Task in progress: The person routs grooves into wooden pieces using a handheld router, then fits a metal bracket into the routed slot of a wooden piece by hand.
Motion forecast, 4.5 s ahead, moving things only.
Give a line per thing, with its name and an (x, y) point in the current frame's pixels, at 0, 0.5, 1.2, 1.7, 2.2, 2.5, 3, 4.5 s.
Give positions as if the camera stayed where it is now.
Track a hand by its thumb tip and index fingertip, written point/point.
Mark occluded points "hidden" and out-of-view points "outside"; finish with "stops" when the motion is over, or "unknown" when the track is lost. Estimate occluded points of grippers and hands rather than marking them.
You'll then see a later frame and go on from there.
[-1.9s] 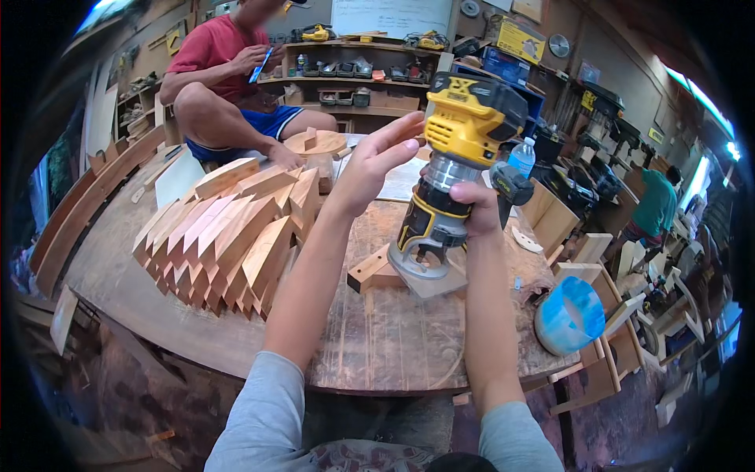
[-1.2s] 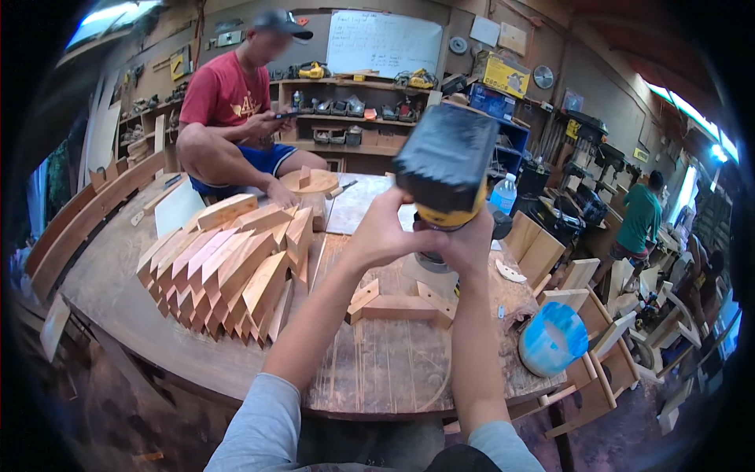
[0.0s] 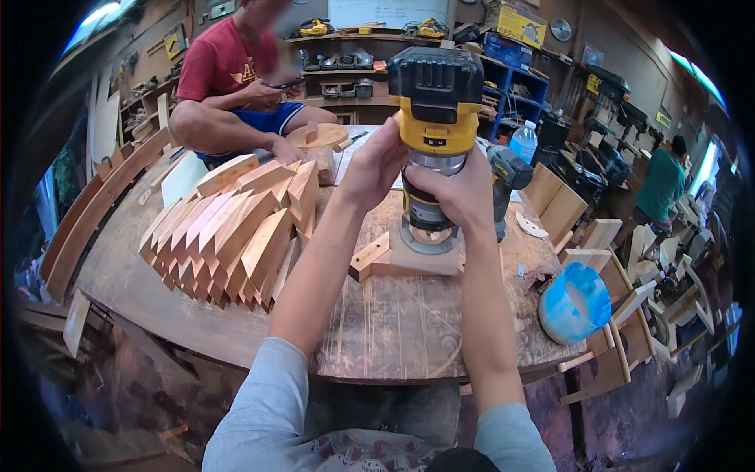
yellow and black cordless router: (434, 159) (372, 193) (395, 182) (393, 195) stops
left hand: (391, 120)/(420, 108) (293, 175)/(403, 108) (348, 138)/(400, 121) (339, 144)/(398, 123) unknown
right hand: (410, 168)/(435, 132) (357, 213)/(369, 171) (391, 197)/(374, 166) (390, 208)/(374, 166) (397, 205)/(374, 164) (397, 206)/(374, 164) (399, 205)/(376, 164) (397, 214)/(376, 169)

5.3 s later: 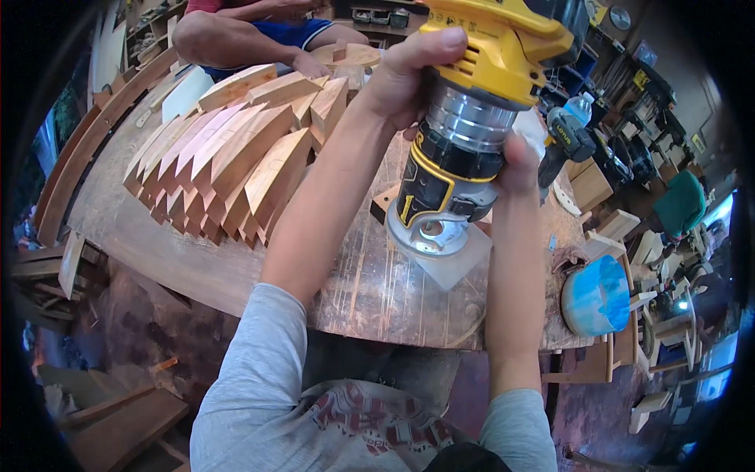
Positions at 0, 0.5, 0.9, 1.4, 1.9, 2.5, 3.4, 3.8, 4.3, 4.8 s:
yellow and black cordless router: (467, 127) (480, 147) (490, 192) (501, 184) (554, 176) (494, 163) (489, 156) stops
right hand: (489, 146)/(440, 95) (518, 184)/(441, 115) (501, 228)/(459, 141) (509, 220)/(471, 132) (539, 208)/(529, 146) (473, 172)/(484, 145) (468, 167)/(477, 137) (468, 169)/(477, 142) (471, 170)/(481, 143) (474, 174)/(485, 142)

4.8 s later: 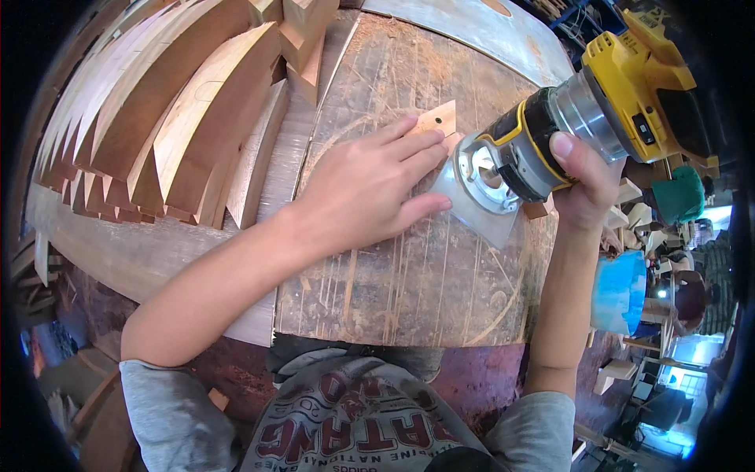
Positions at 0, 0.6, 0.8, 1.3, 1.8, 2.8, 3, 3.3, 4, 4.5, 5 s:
yellow and black cordless router: (580, 120) (584, 120) (584, 120) (584, 119) (582, 119) (579, 116) (578, 115) (575, 111) (575, 109) (571, 104) (565, 114)
left hand: (438, 201)/(445, 144) (441, 202)/(439, 147) (441, 202)/(439, 147) (444, 200)/(440, 147) (444, 198)/(440, 148) (442, 194)/(439, 149) (442, 192)/(440, 150) (442, 189)/(438, 150) (441, 188)/(437, 149) (438, 183)/(436, 149) (435, 180)/(434, 149)
right hand: (558, 135)/(571, 92) (564, 134)/(574, 92) (565, 133)/(574, 91) (563, 136)/(574, 91) (562, 137)/(574, 90) (561, 127)/(571, 87) (561, 125)/(568, 89) (558, 121)/(565, 88) (554, 123)/(561, 82) (548, 115)/(555, 82) (537, 114)/(547, 83)

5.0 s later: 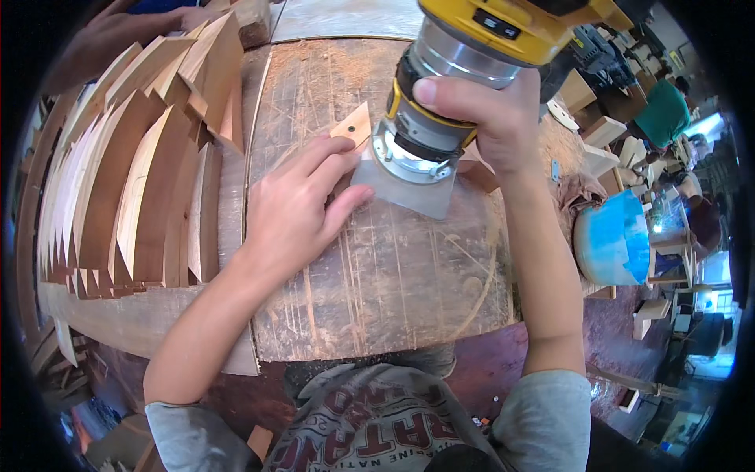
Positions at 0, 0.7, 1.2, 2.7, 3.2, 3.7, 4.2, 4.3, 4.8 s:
yellow and black cordless router: (460, 71) (457, 71) (456, 68) (468, 72) (464, 77) (453, 93) (444, 98) stops
right hand: (423, 86)/(432, 47) (422, 85)/(433, 38) (419, 86)/(433, 34) (432, 92)/(442, 39) (430, 92)/(439, 44) (423, 101)/(425, 56) (415, 85)/(431, 51) (416, 87)/(433, 54) (419, 91)/(432, 53)

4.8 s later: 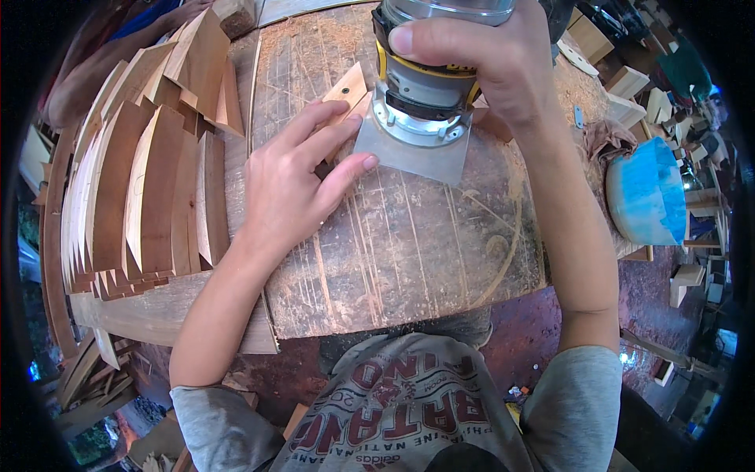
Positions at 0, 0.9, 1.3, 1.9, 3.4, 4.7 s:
yellow and black cordless router: (433, 47) (430, 53) (429, 53) (428, 56) (415, 61) (419, 63)
right hand: (403, 39)/(415, 2) (404, 41)/outside (403, 38)/(396, 1) (395, 46)/(375, 34) (403, 83)/(375, 40) (378, 32)/outside

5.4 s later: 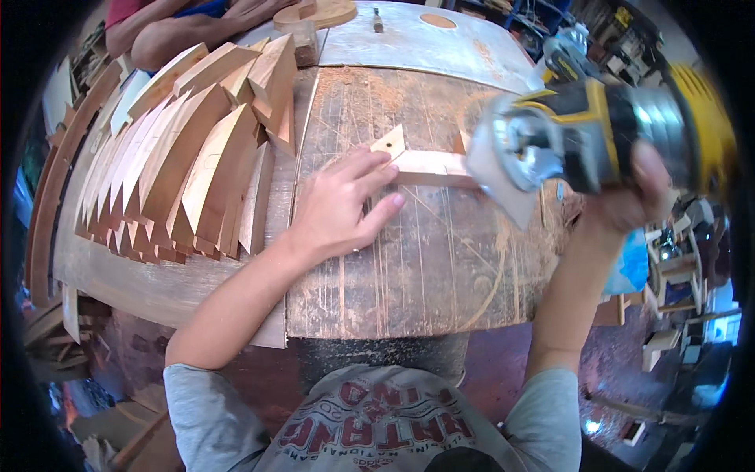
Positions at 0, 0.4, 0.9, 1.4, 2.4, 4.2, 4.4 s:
yellow and black cordless router: (631, 136) (674, 182) (646, 162) (625, 154) (507, 105) (472, 106) (469, 109)
left hand: (390, 194)/(388, 167) (383, 202)/(384, 170) (385, 186)/(385, 168) (395, 172)/(394, 158) (393, 200)/(402, 159) (390, 202)/(393, 163) (391, 201)/(395, 163)
right hand: (637, 153)/(630, 103) (686, 206)/(691, 148) (653, 178)/(650, 128) (624, 161)/(618, 113) (482, 120)/(491, 83) (452, 118)/(458, 79) (453, 117)/(456, 79)

